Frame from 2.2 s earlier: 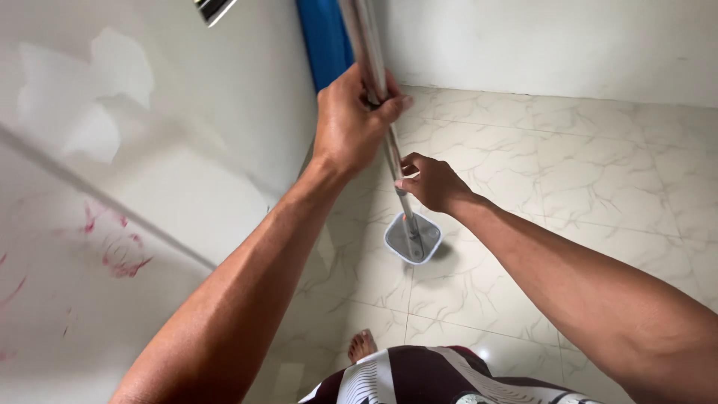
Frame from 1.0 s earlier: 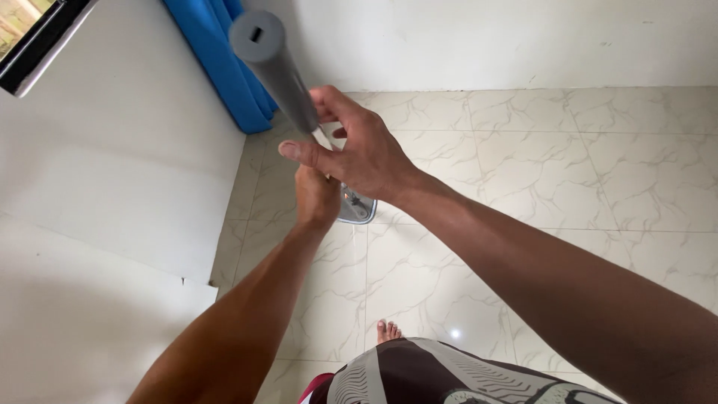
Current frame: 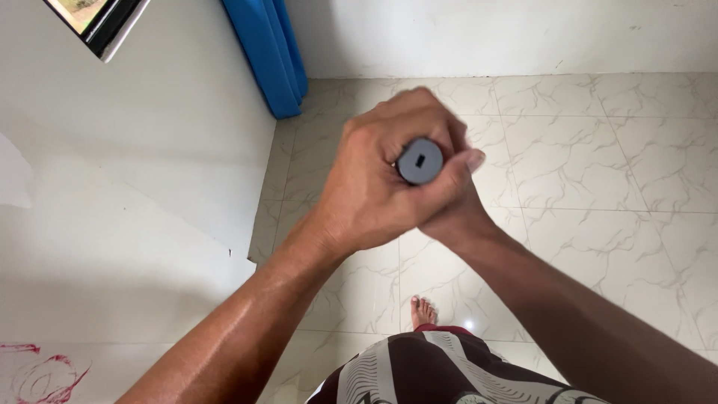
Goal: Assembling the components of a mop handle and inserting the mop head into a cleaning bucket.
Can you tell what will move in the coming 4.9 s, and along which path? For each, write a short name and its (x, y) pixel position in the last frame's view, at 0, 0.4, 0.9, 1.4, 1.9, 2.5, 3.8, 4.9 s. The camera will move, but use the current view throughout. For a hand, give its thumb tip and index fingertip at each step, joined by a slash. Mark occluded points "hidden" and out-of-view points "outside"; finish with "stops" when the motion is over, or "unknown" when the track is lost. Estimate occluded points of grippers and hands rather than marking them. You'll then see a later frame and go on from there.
gray flat mop with metal handle: (413, 166) (411, 162) (425, 79) (441, 92) (493, 183) (453, 143) (517, 139) (497, 102)
left hand: (468, 158)/(440, 169) (446, 173)/(457, 151) (454, 106)/(455, 88) (477, 123)/(480, 103) (569, 188)/(569, 168) (490, 170)/(500, 146) (582, 143)/(586, 114) (540, 131)/(545, 115)
right hand: (382, 163)/(395, 162) (398, 185)/(397, 157) (415, 126)/(414, 117) (431, 149)/(433, 135) (462, 200)/(472, 175) (436, 185)/(440, 165) (482, 163)/(490, 149) (482, 155)/(480, 141)

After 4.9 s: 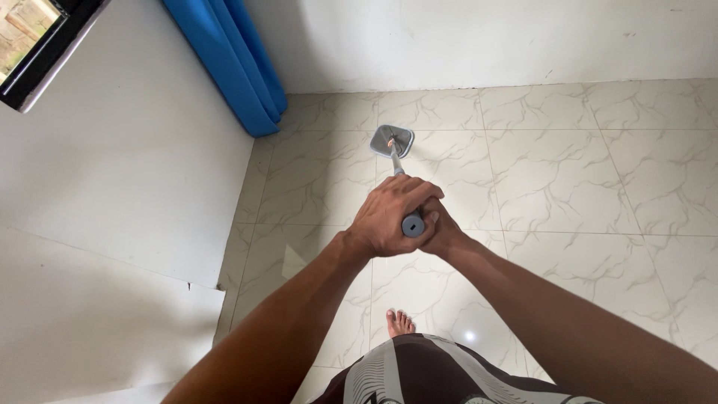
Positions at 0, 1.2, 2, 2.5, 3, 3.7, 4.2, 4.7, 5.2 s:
gray flat mop with metal handle: (399, 173) (432, 316) (431, 194) (460, 313) (442, 253) (446, 166) (484, 211) (493, 199) (459, 161)
left hand: (430, 220)/(437, 200) (483, 394)/(499, 359) (467, 252)/(474, 228) (519, 383)/(525, 345) (483, 304)/(495, 274) (478, 210)/(481, 192) (535, 241)/(535, 218) (550, 224)/(552, 195) (494, 185)/(497, 165)
right hand: (397, 223)/(395, 207) (421, 337)/(437, 293) (433, 257)/(441, 234) (431, 312)/(442, 290) (424, 287)/(431, 254) (431, 219)/(429, 205) (453, 214)/(460, 206) (465, 207)/(476, 203) (460, 190)/(460, 183)

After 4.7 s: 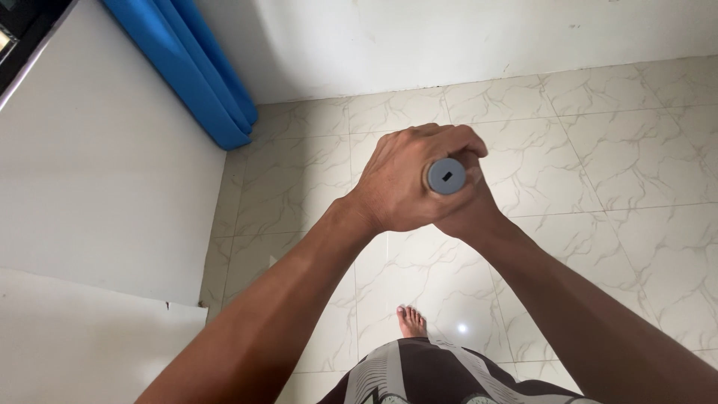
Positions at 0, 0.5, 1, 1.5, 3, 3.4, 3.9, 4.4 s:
gray flat mop with metal handle: (429, 171) (410, 145) (415, 161) (439, 175) (459, 196) (508, 288) (481, 261) (489, 151)
left hand: (471, 184)/(473, 159) (438, 163)/(441, 145) (449, 176)/(451, 159) (485, 189)/(478, 170) (505, 238)/(508, 216) (584, 350)/(587, 311) (548, 308)/(554, 274) (536, 190)/(536, 169)
right hand: (409, 182)/(418, 178) (416, 174)/(416, 167) (410, 187)/(412, 154) (420, 196)/(433, 196) (450, 225)/(448, 192) (474, 289)/(483, 274) (464, 273)/(475, 272) (476, 201)/(476, 172)

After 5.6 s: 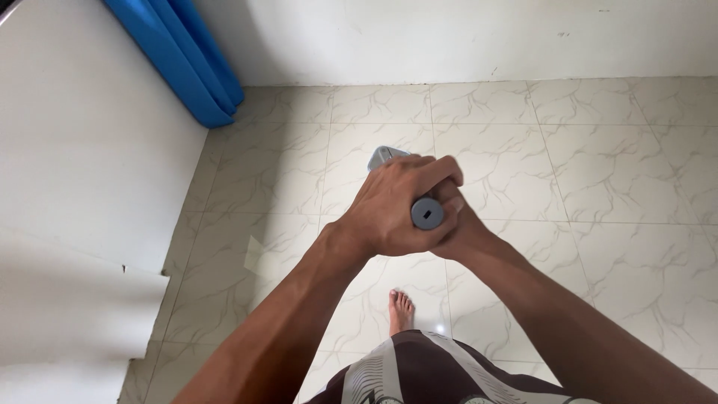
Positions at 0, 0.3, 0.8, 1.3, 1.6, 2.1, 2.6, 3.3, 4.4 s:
gray flat mop with metal handle: (411, 191) (427, 234) (410, 193) (429, 115) (429, 120) (451, 188) (455, 202) (457, 107) (547, 205)
left hand: (447, 212)/(448, 193) (476, 273)/(469, 240) (441, 232)/(449, 206) (453, 142)/(458, 127) (459, 149)/(463, 131) (499, 206)/(494, 187) (510, 222)/(510, 190) (494, 136)/(498, 120) (620, 232)/(609, 209)
right hand: (402, 218)/(406, 190) (399, 252)/(409, 240) (405, 233)/(410, 207) (432, 170)/(435, 161) (433, 180)/(435, 160) (433, 212)/(440, 198) (438, 222)/(446, 209) (458, 156)/(461, 146) (511, 215)/(521, 218)

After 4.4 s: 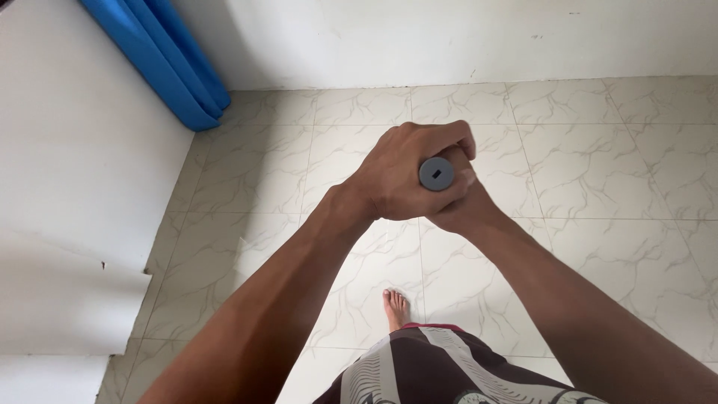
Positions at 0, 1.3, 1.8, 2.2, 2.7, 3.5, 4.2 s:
gray flat mop with metal handle: (422, 169) (447, 95) (453, 103) (462, 173) (453, 179) (474, 88) (542, 65)
left hand: (460, 185)/(458, 167) (481, 117)/(487, 100) (497, 131)/(501, 111) (515, 197)/(513, 173) (501, 204)/(504, 176) (517, 108)/(515, 94) (592, 60)/(584, 51)
right hand: (406, 184)/(415, 187) (447, 149)/(451, 141) (455, 158)/(461, 132) (454, 205)/(462, 168) (439, 205)/(447, 192) (474, 138)/(472, 121) (519, 94)/(520, 90)

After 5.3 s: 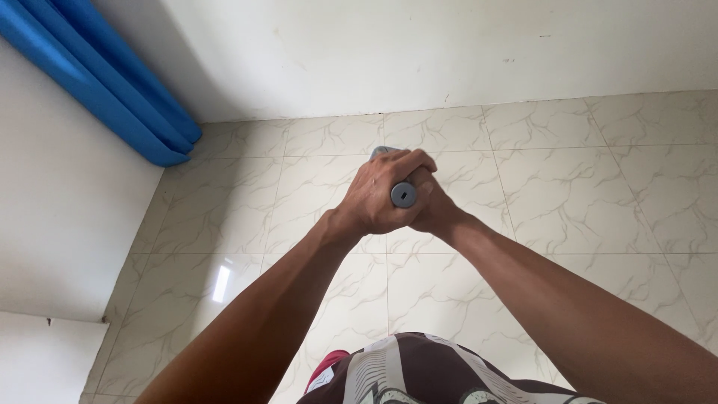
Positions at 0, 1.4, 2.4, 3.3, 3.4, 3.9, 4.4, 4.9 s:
gray flat mop with metal handle: (397, 180) (404, 187) (410, 178) (408, 283) (413, 316) outside (418, 270) (459, 166)
left hand: (421, 197)/(428, 176) (433, 217)/(440, 197) (440, 202)/(449, 178) (449, 321)/(452, 297) (455, 369)/(457, 339) outside (461, 321)/(466, 290) (500, 208)/(505, 187)
right hand: (388, 196)/(389, 177) (405, 216)/(413, 179) (407, 197)/(412, 184) (400, 290)/(403, 282) (402, 315)/(407, 312) (390, 392)/(406, 393) (414, 291)/(415, 274) (458, 214)/(457, 195)

